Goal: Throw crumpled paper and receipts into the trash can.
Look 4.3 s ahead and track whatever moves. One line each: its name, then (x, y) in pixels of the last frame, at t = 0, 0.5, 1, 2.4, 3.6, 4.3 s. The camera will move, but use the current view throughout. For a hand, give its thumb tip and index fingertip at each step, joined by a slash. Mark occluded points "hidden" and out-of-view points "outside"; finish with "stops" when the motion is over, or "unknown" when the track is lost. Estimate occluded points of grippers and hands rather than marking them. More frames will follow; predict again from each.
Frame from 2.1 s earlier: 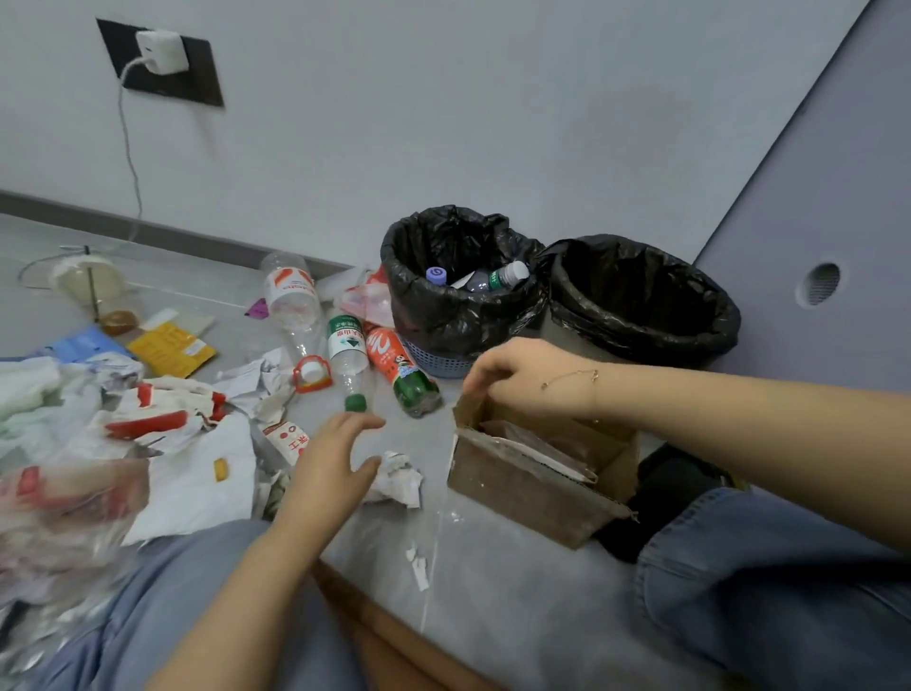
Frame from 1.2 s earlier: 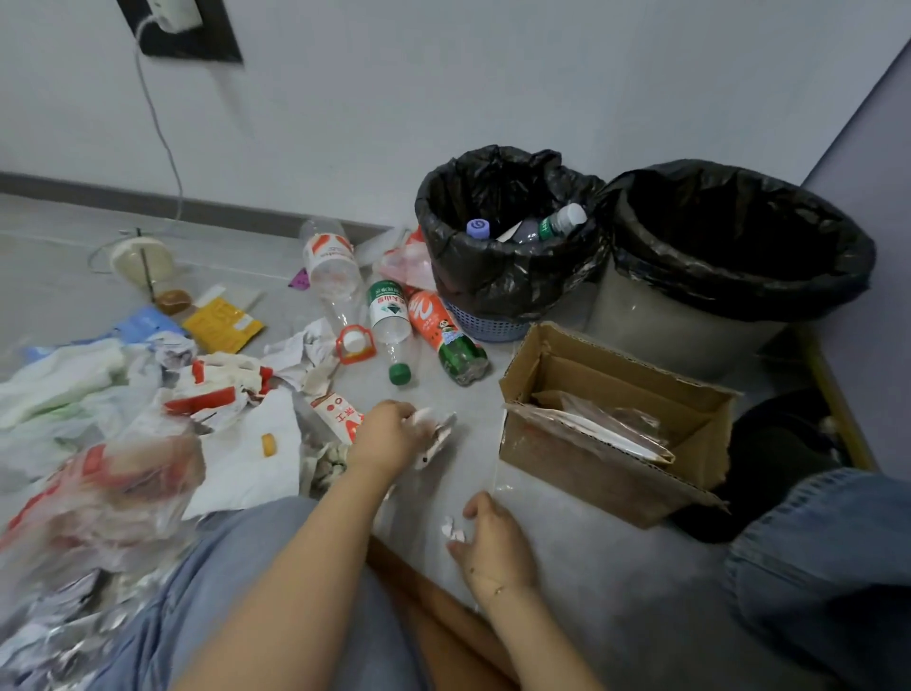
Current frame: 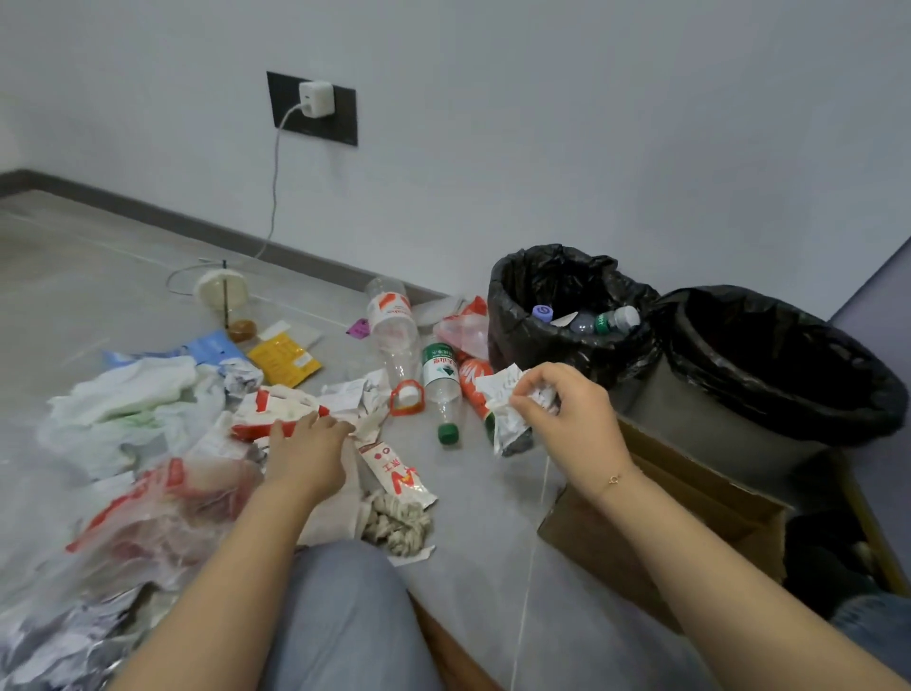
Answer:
crumpled white paper: (510, 407) (523, 414) (732, 302) hidden hidden hidden
flat white napkin: (333, 502) (393, 479) (492, 449) (485, 433) (593, 404) (586, 410)
small yellow scrap: (367, 475) (401, 466) (508, 457) hidden hidden (536, 462)
crumpled printed receipt: hidden hidden hidden hidden (522, 454) (532, 411)
left hand: (326, 453)/(353, 417) (389, 456)/(373, 451) (475, 447)/(465, 446) (485, 448)/(486, 430) (529, 469)/(517, 458) (543, 442)/(532, 421)
right hand: (516, 395)/(519, 397) (528, 405)/(532, 407) (749, 289)/(747, 287) (492, 458)/(493, 457) (584, 430)/(594, 418) (574, 438)/(563, 418)

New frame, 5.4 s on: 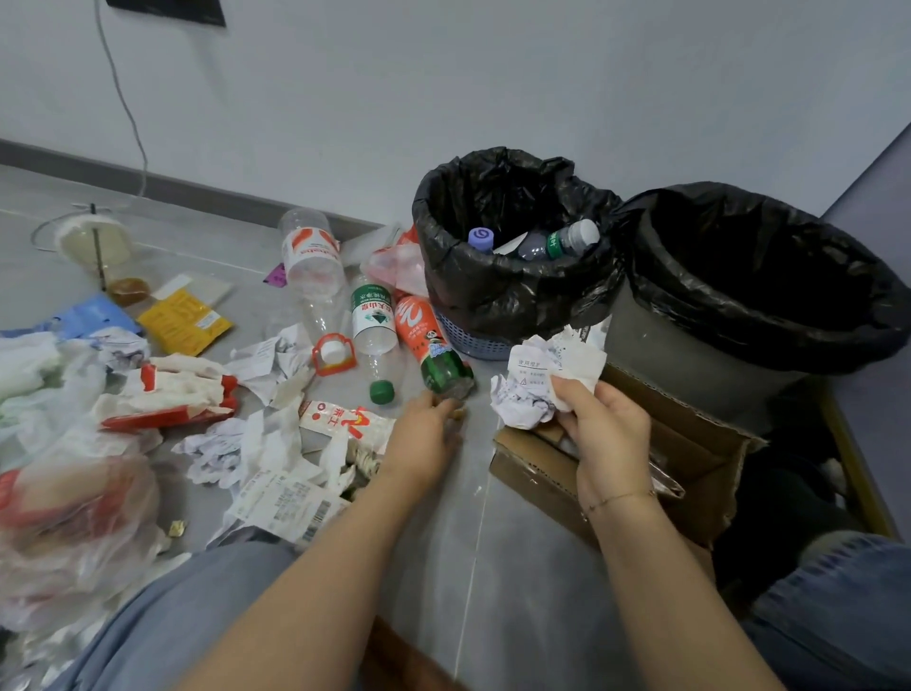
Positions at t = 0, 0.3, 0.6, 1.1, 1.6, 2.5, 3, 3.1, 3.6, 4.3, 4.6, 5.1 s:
flat white napkin: (576, 353) (583, 342) (585, 346) (671, 134) (770, 275) hidden hidden hidden hidden hidden hidden hidden
small yellow scrap: (458, 412) (448, 420) (437, 428) (560, 292) hidden hidden hidden hidden hidden hidden hidden hidden
crumpled printed receipt: (525, 385) (529, 376) (527, 377) (622, 231) hidden hidden hidden hidden hidden hidden hidden hidden
twisted beige paper wad: (364, 463) (364, 463) (364, 463) (364, 463) (364, 463) (364, 463) (364, 463) (364, 463) (434, 521) (466, 582) (473, 571) (496, 586)
small white tissue: hidden hidden hidden hidden hidden hidden hidden hidden (398, 453) (403, 457) (428, 441) (467, 460)
white barcode receipt: (285, 507) (285, 507) (285, 507) (285, 507) hidden hidden (345, 539) (356, 532) (366, 597) (366, 597) (366, 597) (382, 597)
left hand: (457, 425)/(460, 404) (443, 420)/(443, 416) (432, 424)/(428, 431) (552, 298)/(543, 299) (752, 253)/(748, 250) (363, 444)/(371, 425) (363, 461)/(370, 446) (377, 460)/(384, 449) (392, 420)/(401, 396) (395, 428)/(392, 401) (405, 442)/(402, 412) (377, 560)/(387, 526)
right hand: (548, 382)/(549, 364) (552, 375)/(554, 356) (551, 376)/(552, 358) (654, 197)/(654, 204) (794, 269)/(803, 254) (418, 412)/(408, 401) (434, 487)/(428, 476) (438, 486)/(439, 475) (433, 519)/(449, 520) (439, 442)/(436, 442) (443, 447)/(451, 464) (472, 467)/(482, 471)

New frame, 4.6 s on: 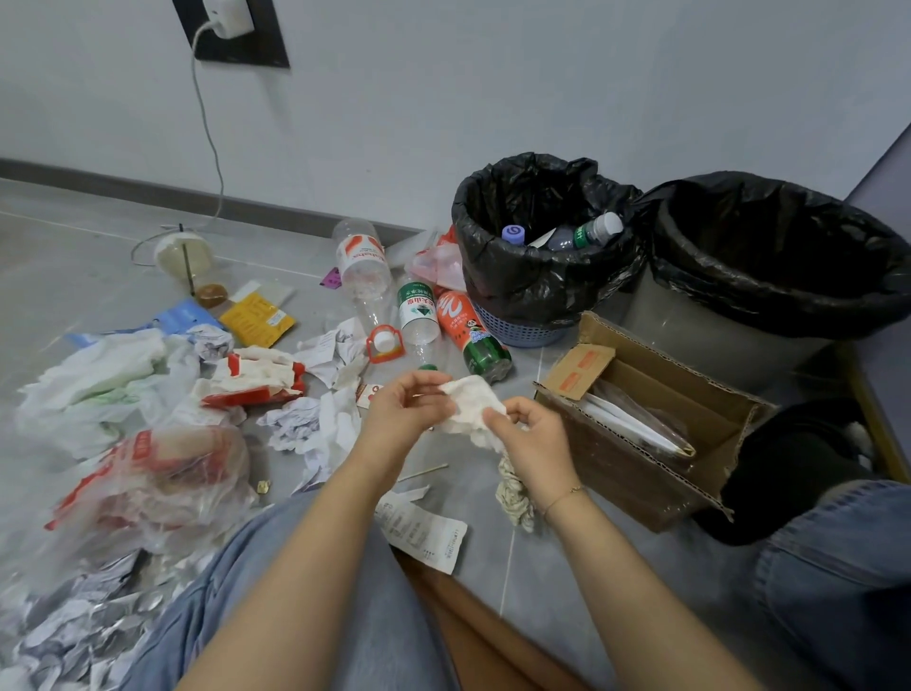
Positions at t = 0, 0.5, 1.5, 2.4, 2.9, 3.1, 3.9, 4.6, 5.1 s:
twisted beige paper wad: (514, 493) (538, 514) (545, 540) (559, 496) (553, 511) (545, 510) (562, 521) (654, 298) outside
small white tissue: (471, 407) (506, 427) (513, 458) hidden hidden hidden hidden hidden hidden
white barcode receipt: (423, 534) (436, 542) (483, 435) (500, 419) (503, 467) (496, 461) (516, 464) (558, 249) (871, 111)
narrow white paper strip: (410, 494) (410, 494) (410, 494) (410, 494) (410, 494) (410, 494) (470, 459) (558, 357) outside
left hand: (451, 409)/(448, 383) (429, 517)/(436, 490) (469, 421)/(459, 402) (457, 392)/(457, 392) (493, 433)/(492, 435) (483, 426)/(481, 431) (437, 472)/(425, 466) (491, 357)/(493, 378) (737, 205)/(717, 224)
right hand: (484, 413)/(492, 427) (510, 434)/(519, 435) (520, 474)/(514, 450) (508, 426)/(506, 426) (501, 438)/(494, 437) (504, 427)/(491, 436) (512, 458)/(525, 465) (540, 243)/(557, 256) (812, 129)/(828, 137)

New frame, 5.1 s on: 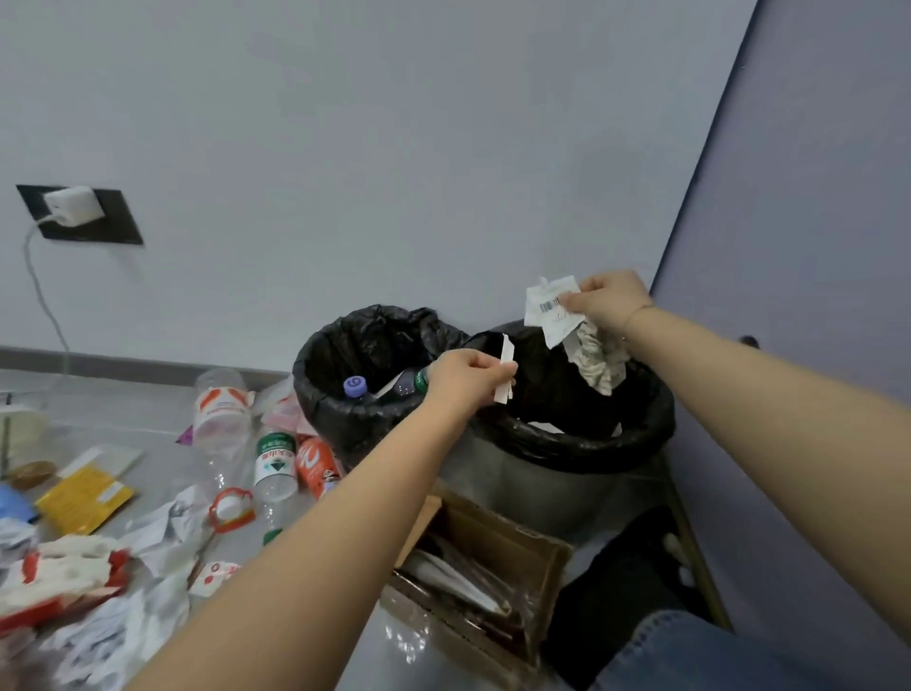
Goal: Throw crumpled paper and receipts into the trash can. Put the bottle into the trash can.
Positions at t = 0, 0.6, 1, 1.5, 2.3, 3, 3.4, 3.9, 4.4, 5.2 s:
clear bottle with green cap: (276, 482) (276, 482) (276, 482) (276, 471) (262, 415) (304, 354) (328, 332) (365, 371) (354, 384) (354, 384)
orange and green bottle: (319, 467) (319, 467) (319, 467) (319, 471) (323, 367) (334, 408) stops
bottle with white cap: (407, 382) (407, 382) (407, 382) (407, 382) (407, 382) (392, 384) (401, 407) (401, 407) (400, 422) (407, 424)
blue basket bin with black liner: (377, 378) (377, 378) (377, 378) (377, 378) (377, 378) (377, 378) (382, 414) (377, 429) stops
left hand: (511, 363)/(504, 377) (438, 396)/(445, 392) (272, 542)/(273, 535) (297, 517)/(260, 485) (246, 485)/(218, 465) (268, 407)/(247, 393) (294, 342)/(292, 318) (346, 354)/(359, 334) (333, 388)/(312, 376) (306, 449)/(286, 407)
right hand: (559, 299)/(570, 306) (479, 373)/(474, 377) (317, 518)/(320, 513) (318, 522)/(351, 470) (336, 366)/(361, 321) (412, 393)/(410, 375) (392, 447)/(387, 436) (403, 487)/(387, 470) (416, 405)/(408, 403) (395, 415)/(413, 372)

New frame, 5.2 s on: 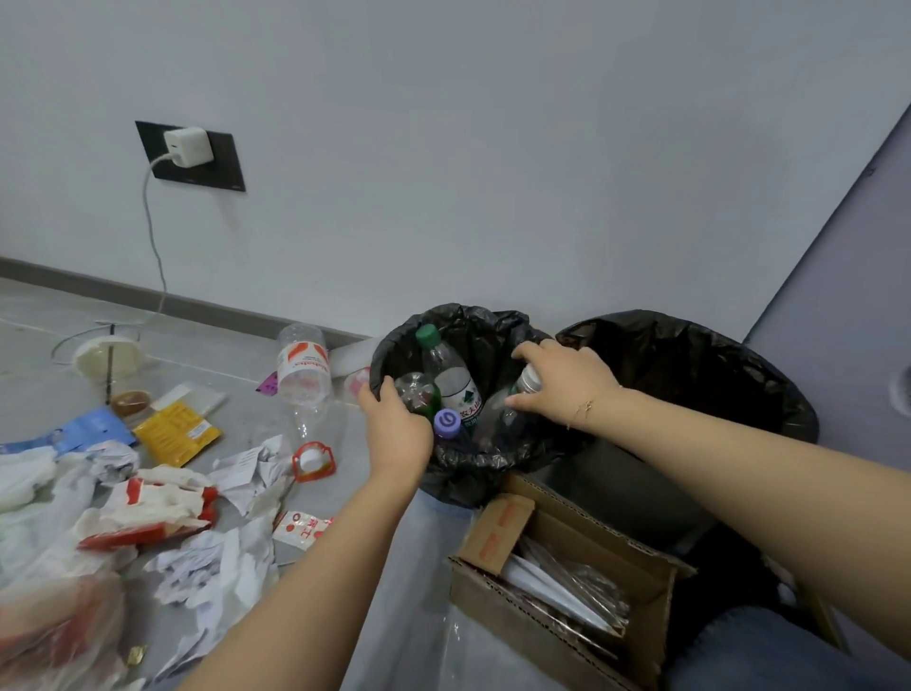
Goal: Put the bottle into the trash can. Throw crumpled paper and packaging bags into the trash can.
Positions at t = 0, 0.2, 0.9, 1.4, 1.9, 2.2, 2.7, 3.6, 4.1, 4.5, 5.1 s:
bottle with white cap: (508, 407) (511, 400) (515, 365) stops
blue basket bin with black liner: (467, 406) (465, 402) (474, 384) stops
white sachet with red logo: (303, 530) (303, 530) (303, 530) (308, 536) (321, 512) (317, 491) (556, 355) hidden hidden hidden hidden
long crumpled white tissue: (248, 563) (248, 563) (248, 563) (270, 603) (291, 556) (308, 538) (498, 471) hidden hidden hidden hidden
crumpled paper ball: (188, 567) (188, 567) (188, 567) (188, 567) (188, 567) (188, 567) (188, 567) (188, 567) (188, 567) (240, 545) (227, 558)
left hand: (403, 419)/(383, 374) (409, 403)/(388, 365) (296, 526)/(308, 498) (264, 576)/(257, 531) (267, 543)/(274, 517) (304, 512)/(292, 488) (467, 438)/(459, 410) (660, 358)/(658, 325) (424, 471)/(434, 444) (227, 574)/(239, 536) (222, 558)/(203, 522)
right hand: (499, 397)/(516, 354) (500, 371)/(512, 327) (385, 463)/(377, 449) (331, 545)/(356, 512) (351, 537)/(360, 541) (368, 522)/(371, 511) (604, 354)/(607, 347) (721, 392)/(710, 396) (481, 443)/(466, 440) (313, 557)/(310, 545) (216, 657)/(244, 625)

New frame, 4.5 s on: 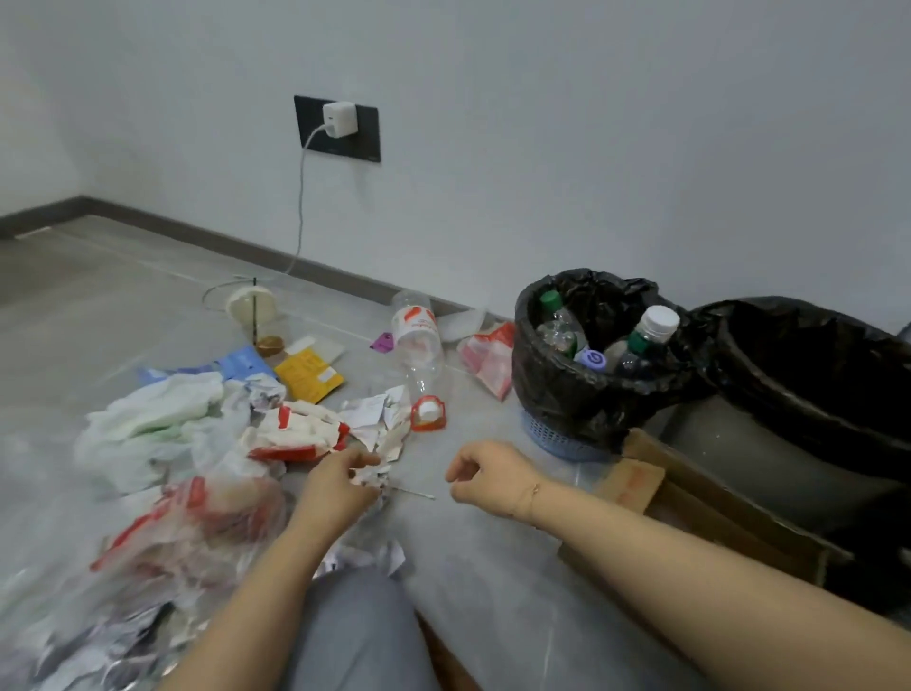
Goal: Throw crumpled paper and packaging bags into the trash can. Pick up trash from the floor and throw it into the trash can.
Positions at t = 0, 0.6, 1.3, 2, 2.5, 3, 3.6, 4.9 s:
crumpled paper ball: (370, 477) (356, 491) (413, 421) (778, 329) hidden hidden hidden hidden
crumpled white paper sheet: (364, 556) (337, 554) (498, 481) outside hidden hidden hidden hidden
clear plastic bag with red print: (196, 530) (196, 530) (196, 530) (196, 530) (196, 530) (196, 530) (199, 540) (296, 460)
left hand: (373, 495)/(381, 465) (360, 484)/(344, 452) (418, 424)/(420, 412) (861, 323)/(818, 310) (755, 351)/(725, 324) (438, 407)/(435, 376) (213, 573)/(170, 492) (163, 671)/(169, 583)
right hand: (455, 489)/(448, 480) (362, 563)/(380, 542) (533, 454)/(515, 452) outside/(905, 367) (818, 368)/(806, 357) (490, 401)/(481, 392) (204, 574)/(201, 492) (224, 638)/(184, 596)

